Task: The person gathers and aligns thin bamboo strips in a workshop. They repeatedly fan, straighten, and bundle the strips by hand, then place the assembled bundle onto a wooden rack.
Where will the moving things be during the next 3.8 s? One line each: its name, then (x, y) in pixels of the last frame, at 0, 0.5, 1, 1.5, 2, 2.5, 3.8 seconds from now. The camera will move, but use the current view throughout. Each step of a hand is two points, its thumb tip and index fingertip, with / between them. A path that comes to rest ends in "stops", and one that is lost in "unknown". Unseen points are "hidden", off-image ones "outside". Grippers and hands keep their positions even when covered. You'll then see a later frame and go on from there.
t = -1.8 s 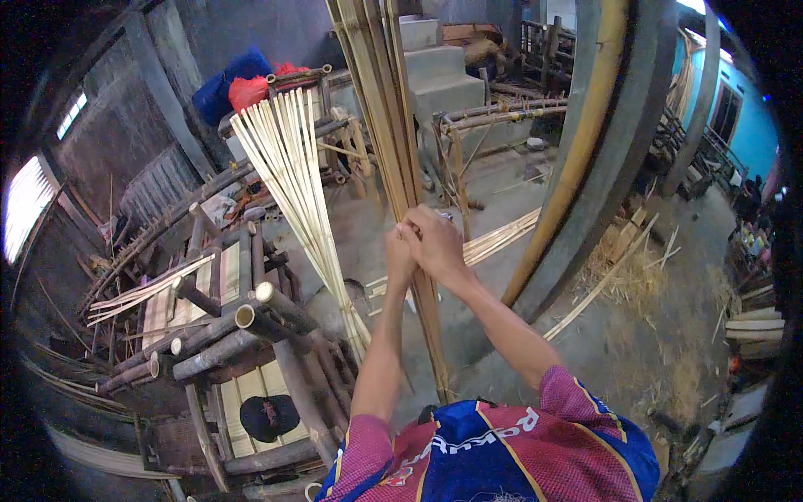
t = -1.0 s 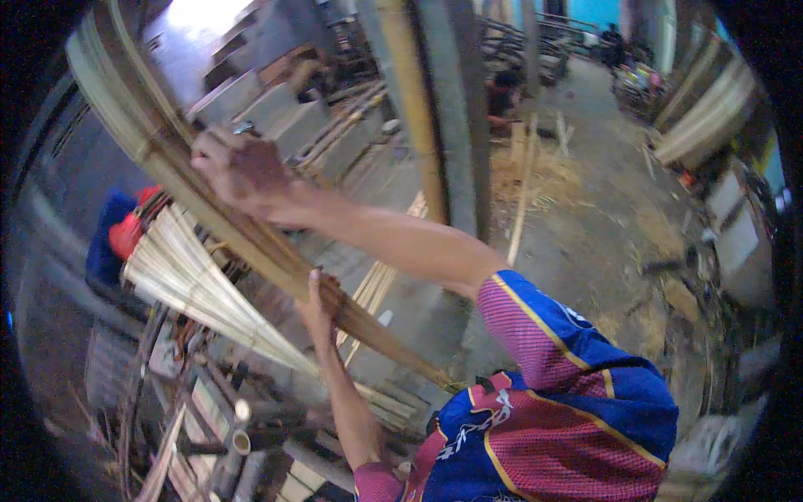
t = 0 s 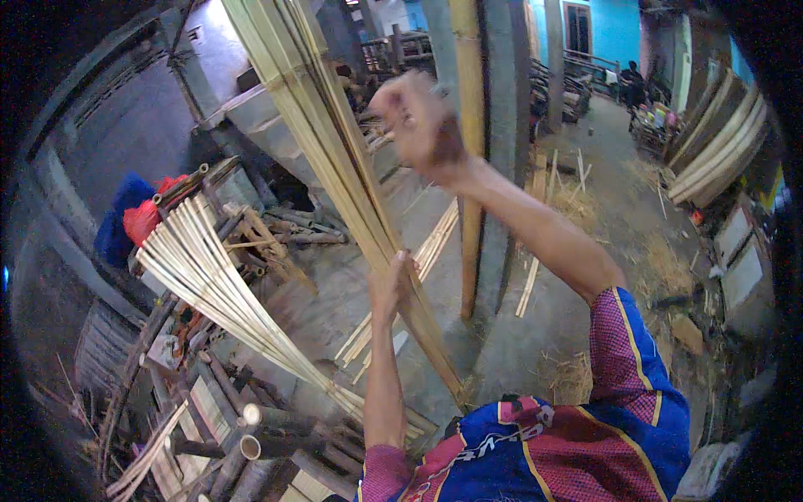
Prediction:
bundle of long thin bamboo strips: (358, 201) (355, 200) (349, 173) (338, 185) (340, 241) (397, 351) (403, 386)
left hand: (404, 250)/(406, 250) (401, 252)/(406, 255) (408, 249)/(411, 257) (390, 233)/(396, 237) (445, 281)/(448, 274) (318, 387)/(331, 362) (391, 457)/(387, 456)
right hand: (383, 107)/(382, 97) (315, 76)/(334, 66) (338, 70)/(347, 72) (382, 169)/(380, 183) (386, 286)/(384, 279) (501, 372)/(500, 364) (504, 390)/(499, 382)

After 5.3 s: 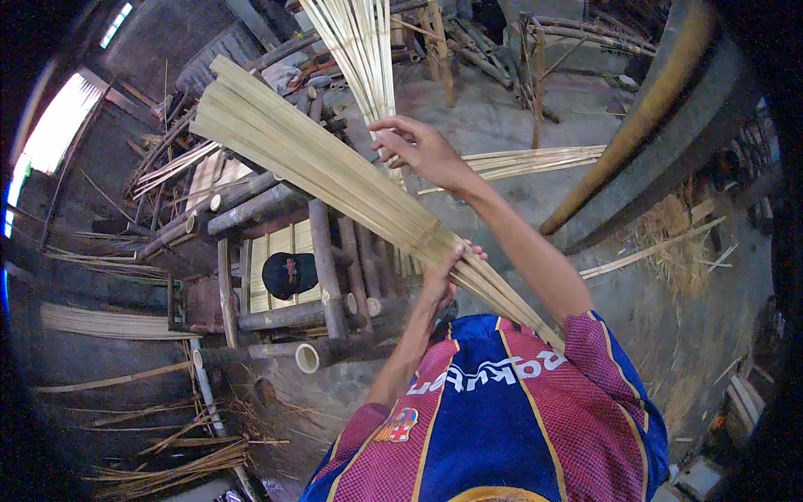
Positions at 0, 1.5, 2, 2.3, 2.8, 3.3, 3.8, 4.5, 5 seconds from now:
bundle of long thin bamboo strips: (408, 226) (412, 220) (419, 228) (423, 222) (412, 216) (405, 208) (398, 210) (367, 194) (372, 192)
left hand: (459, 247)/(464, 243) (461, 241)/(449, 226) (465, 239)/(463, 226) (470, 241)/(454, 224) (462, 236)/(452, 225) (469, 245)/(470, 240) (467, 249)/(469, 245) stops
right hand: (381, 140)/(372, 141) (457, 219)/(456, 213) (470, 206)/(465, 206) (455, 223)/(459, 220) (456, 216)/(460, 208) (330, 110)/(329, 90) (300, 43)/(306, 41) (255, 89)/(257, 88) (242, 116)/(256, 113)

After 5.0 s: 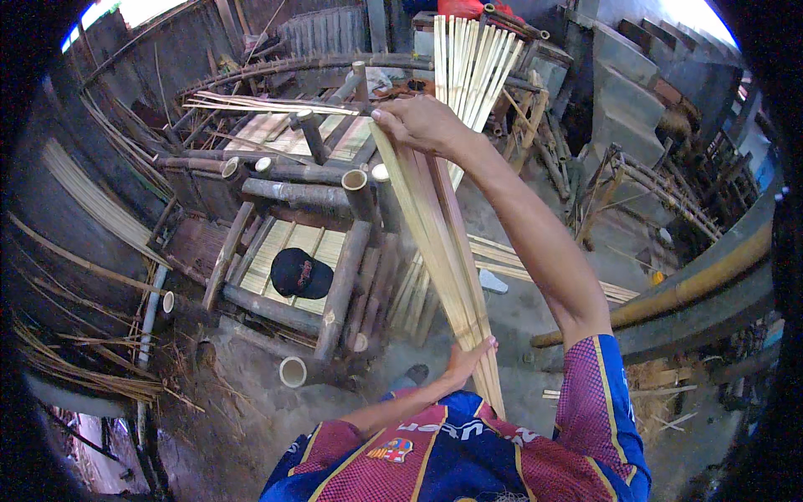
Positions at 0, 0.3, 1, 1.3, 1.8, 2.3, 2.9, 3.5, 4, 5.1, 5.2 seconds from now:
bundle of long thin bamboo strips: (449, 257) (446, 261) (460, 273) (525, 273) (556, 277) (566, 268) (594, 169) (577, 120) (556, 119) (497, 173) (495, 176)
left hand: (491, 340)/(490, 338) (491, 340)/(488, 338) (495, 315)/(492, 312) (552, 294)/(548, 290) (573, 255)/(572, 250) (374, 367)/(377, 370) (407, 315)/(410, 318) (433, 351)/(432, 359) (451, 359)/(443, 364) (481, 282)/(455, 282) (480, 280)/(455, 281)
right hand: (382, 113)/(389, 118) (379, 113)/(385, 113) (520, 372)/(534, 353) (512, 433)/(550, 413) (525, 413)/(547, 407) (548, 287)/(566, 283) (581, 145)/(595, 148) (571, 95)/(582, 100) (549, 108)/(556, 111) (494, 145)/(501, 163) (495, 151)/(501, 168)

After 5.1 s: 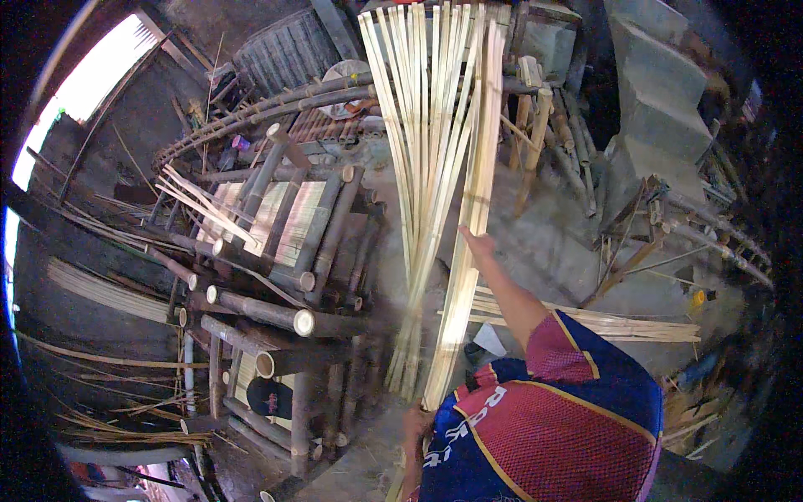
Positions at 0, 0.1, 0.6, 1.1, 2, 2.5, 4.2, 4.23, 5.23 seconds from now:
bundle of long thin bamboo strips: (467, 264) (467, 263) (465, 261) (476, 259) (462, 274) (459, 283) (468, 287) stops
left hand: (437, 413)/(416, 402) (436, 411)/(416, 401) (430, 412)/(412, 405) (413, 391)/(394, 383) (457, 325)/(449, 331) (446, 332)/(443, 336) (459, 350)/(444, 345) (459, 351)/(444, 345) (458, 355)/(445, 354)
right hand: (458, 227)/(478, 236) (464, 227)/(480, 239) (489, 239)/(454, 245) (495, 255)/(460, 256) (494, 235)/(456, 240) (480, 246)/(468, 260) (503, 222)/(506, 220) (502, 217)/(504, 215) (520, 196)/(519, 202)

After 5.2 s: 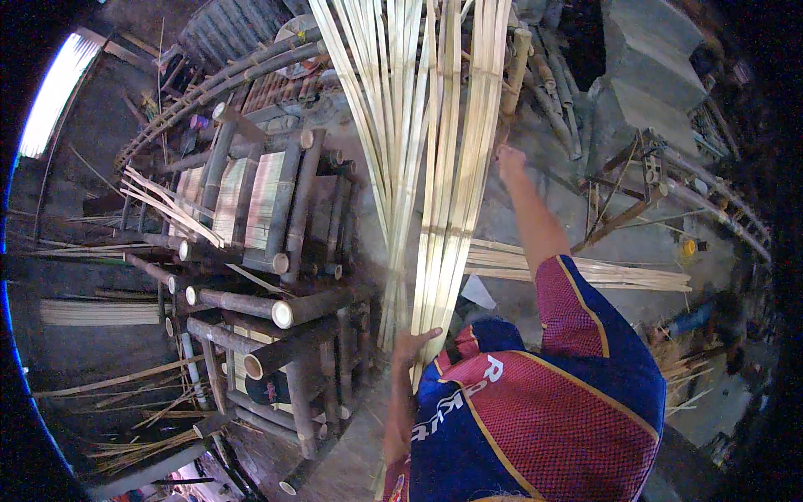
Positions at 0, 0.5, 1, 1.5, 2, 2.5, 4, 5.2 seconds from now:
bundle of long thin bamboo strips: (443, 257) (442, 248) (442, 256) (476, 265) (436, 251) (428, 217) (275, 227) (316, 209)
left hand: (443, 332)/(430, 330) (434, 332)/(423, 335) (433, 344)/(423, 336) (461, 328)/(452, 320) (449, 280)/(437, 271) (432, 285)/(414, 264) (226, 223)/(239, 203) (296, 211)/(287, 192)
right hand: (499, 146)/(497, 153) (486, 205)/(449, 209) (466, 221)/(453, 221) (485, 228)/(475, 221) (448, 134)/(439, 126) (430, 199)/(429, 184) (317, 222)/(319, 224) (351, 226)/(354, 225)

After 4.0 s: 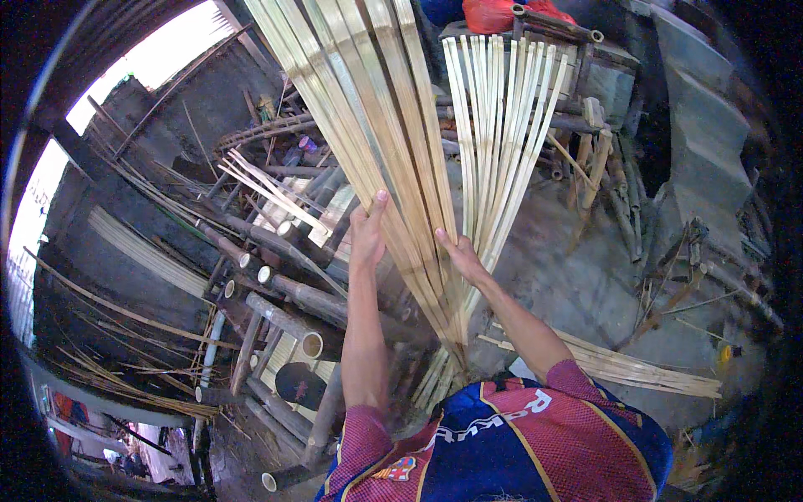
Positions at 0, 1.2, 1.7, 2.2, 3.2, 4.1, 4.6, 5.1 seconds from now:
bundle of long thin bamboo strips: (408, 220) (445, 218) (446, 245) (444, 261) (354, 241) (358, 234) (361, 238) (352, 232)
left hand: (382, 192)/(391, 187) (441, 204)/(432, 193) (437, 230)/(436, 226) (428, 230)/(428, 223) (360, 259)/(369, 252) (363, 259)/(375, 255) (365, 258)/(373, 253) (366, 253)/(372, 247)
right hand: (440, 231)/(433, 239) (465, 242)/(460, 250) (459, 265)/(452, 270) (452, 262)/(449, 269) (357, 240)/(356, 219) (424, 135)/(424, 128) (476, 285)/(475, 287) (345, 238)/(332, 221)

